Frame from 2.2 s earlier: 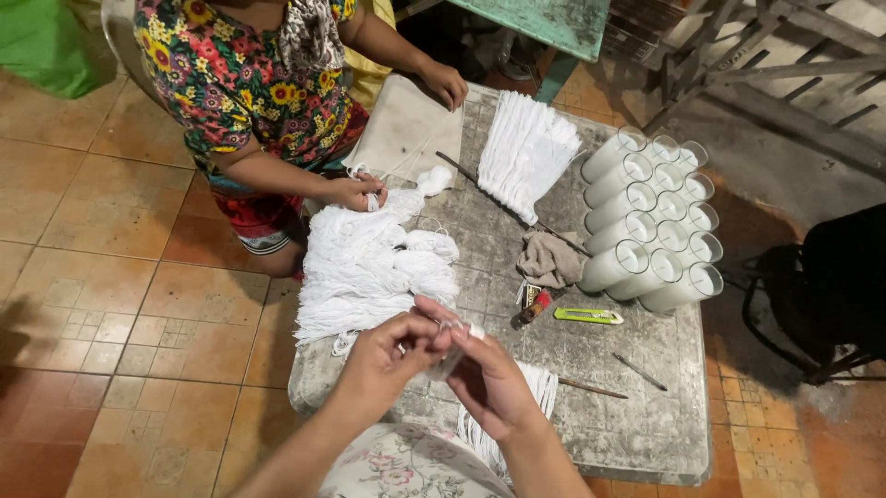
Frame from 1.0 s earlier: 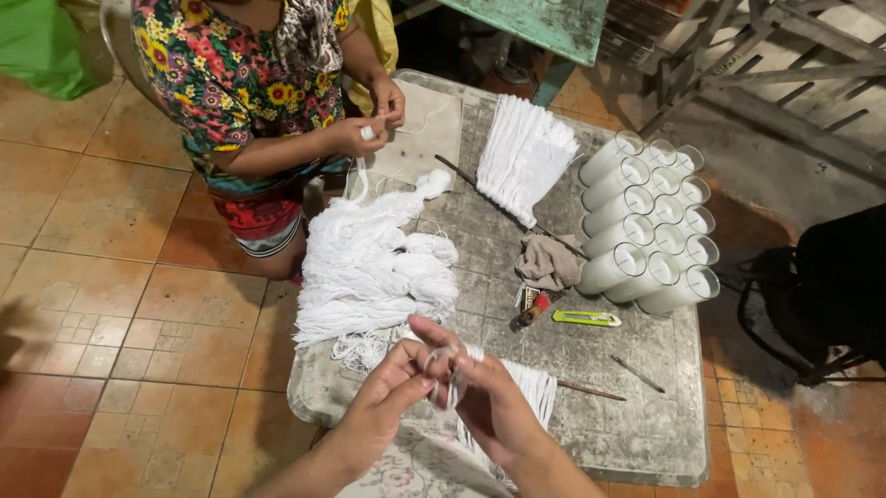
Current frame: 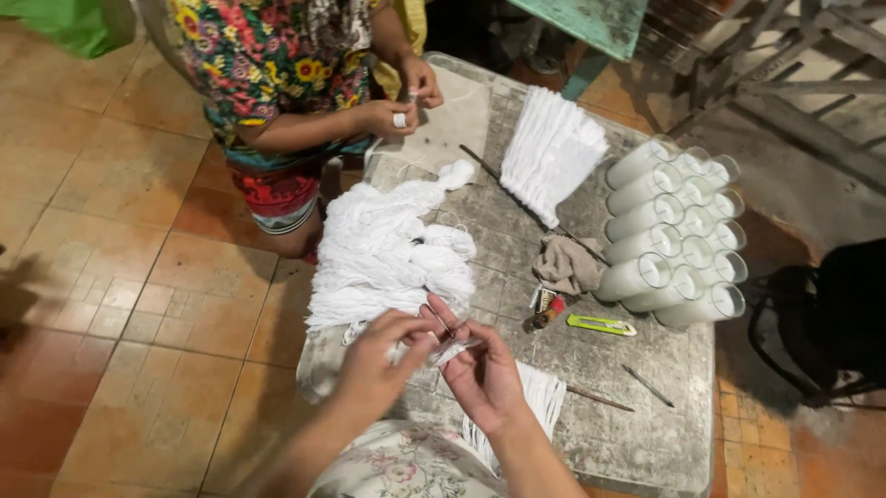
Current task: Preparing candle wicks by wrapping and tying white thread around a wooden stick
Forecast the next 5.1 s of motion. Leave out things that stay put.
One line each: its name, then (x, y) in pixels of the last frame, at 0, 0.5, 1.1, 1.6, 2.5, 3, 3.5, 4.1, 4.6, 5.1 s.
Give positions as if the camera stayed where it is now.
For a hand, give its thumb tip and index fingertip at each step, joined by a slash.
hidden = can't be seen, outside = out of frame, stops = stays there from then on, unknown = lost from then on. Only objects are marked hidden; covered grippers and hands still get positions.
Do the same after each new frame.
looped bundle of white wick thread: (446, 349) (420, 353) (434, 357) (436, 370) (437, 381) (417, 356) (407, 349) (425, 335) (448, 333) (465, 320)
left hand: (432, 340)/(440, 327) (423, 356)/(422, 347) (422, 371)/(427, 350) (432, 375)/(432, 375) (399, 408)/(403, 418) (367, 355)/(371, 352) (374, 349)/(382, 340) (390, 354)/(379, 342) (388, 359)/(388, 349) (417, 346)/(438, 342)
right hand: (467, 324)/(464, 337) (429, 342)/(422, 362) (446, 344)/(443, 373) (443, 358)/(442, 379) (476, 335)/(464, 337) (397, 360)/(395, 351) (392, 349)/(392, 349) (401, 337)/(400, 331) (416, 363)/(414, 352) (439, 322)/(436, 309)

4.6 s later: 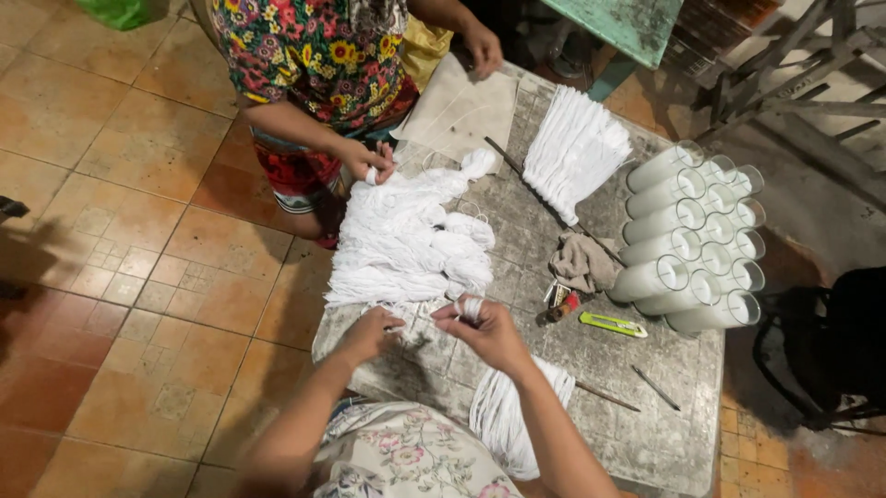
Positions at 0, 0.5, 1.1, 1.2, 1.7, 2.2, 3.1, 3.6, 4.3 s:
looped bundle of white wick thread: (467, 311) (493, 290) (535, 307) (542, 308) (498, 310) (499, 254) (539, 264) (578, 248) (588, 232)
left hand: (402, 336)/(403, 326) (445, 311)/(465, 311) (352, 270)/(363, 287) (339, 262)/(351, 278) (213, 152)/(233, 170) (227, 163)/(246, 190) (253, 115)/(271, 138) outside outside
right hand: (440, 332)/(438, 321) (469, 290)/(465, 277) (583, 282)/(586, 262) (586, 285)/(588, 266) (489, 315)/(498, 328) (613, 246)/(609, 249) (620, 239)/(611, 237) (620, 242)/(614, 238) (608, 234)/(601, 227)

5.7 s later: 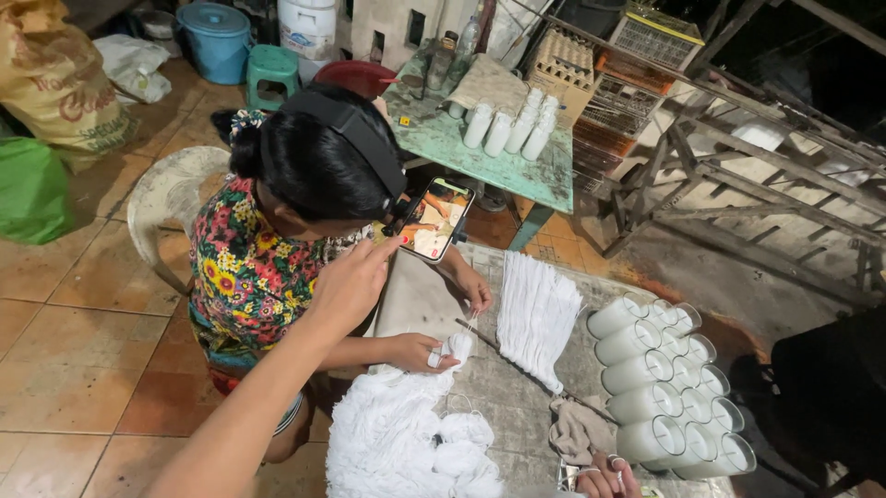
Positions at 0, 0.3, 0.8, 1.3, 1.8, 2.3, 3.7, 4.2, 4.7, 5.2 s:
looped bundle of white wick thread: (606, 473) (607, 476) (551, 495) outside outside outside outside outside outside outside
left hand: (382, 267)/(399, 238) (381, 264)/(400, 237) (451, 442)/(454, 408) outside outside outside outside outside outside outside
right hand: (625, 464)/(619, 461) (624, 466)/(617, 463) outside/(530, 481) outside outside outside outside outside outside outside

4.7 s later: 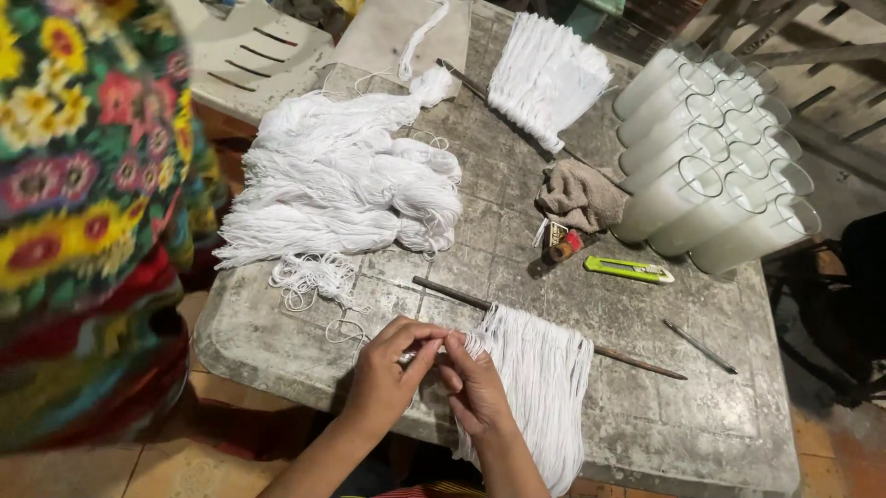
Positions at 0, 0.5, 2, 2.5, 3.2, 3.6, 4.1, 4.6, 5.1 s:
looped bundle of white wick thread: (464, 349) (467, 350) (534, 334) (472, 311) (455, 358) (452, 361) (442, 363) (436, 370) (435, 369)
left hand: (436, 343)/(446, 333) (442, 347)/(449, 332) (357, 287)/(355, 282) (412, 341)/(416, 350) (434, 348)/(429, 333) (437, 362)/(428, 339) (424, 345)/(431, 328) (423, 333)/(421, 334) (406, 314)/(406, 318)
right hand: (449, 337)/(449, 343) (451, 337)/(447, 339) (521, 300)/(537, 281) (434, 312)/(431, 302) (444, 342)/(443, 337) (441, 334)/(442, 327) (441, 338)/(447, 336) (442, 329)/(444, 343) (441, 334)/(456, 335)

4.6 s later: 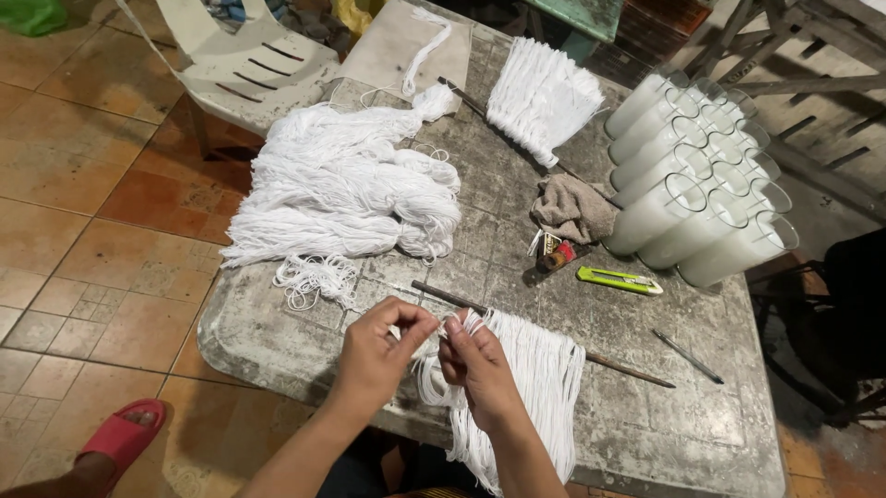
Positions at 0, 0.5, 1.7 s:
left hand: (431, 327)/(430, 328) (416, 308)/(416, 313) (425, 321)/(425, 311)
right hand: (449, 324)/(451, 338) (448, 329)/(462, 332) (466, 308)/(432, 296)

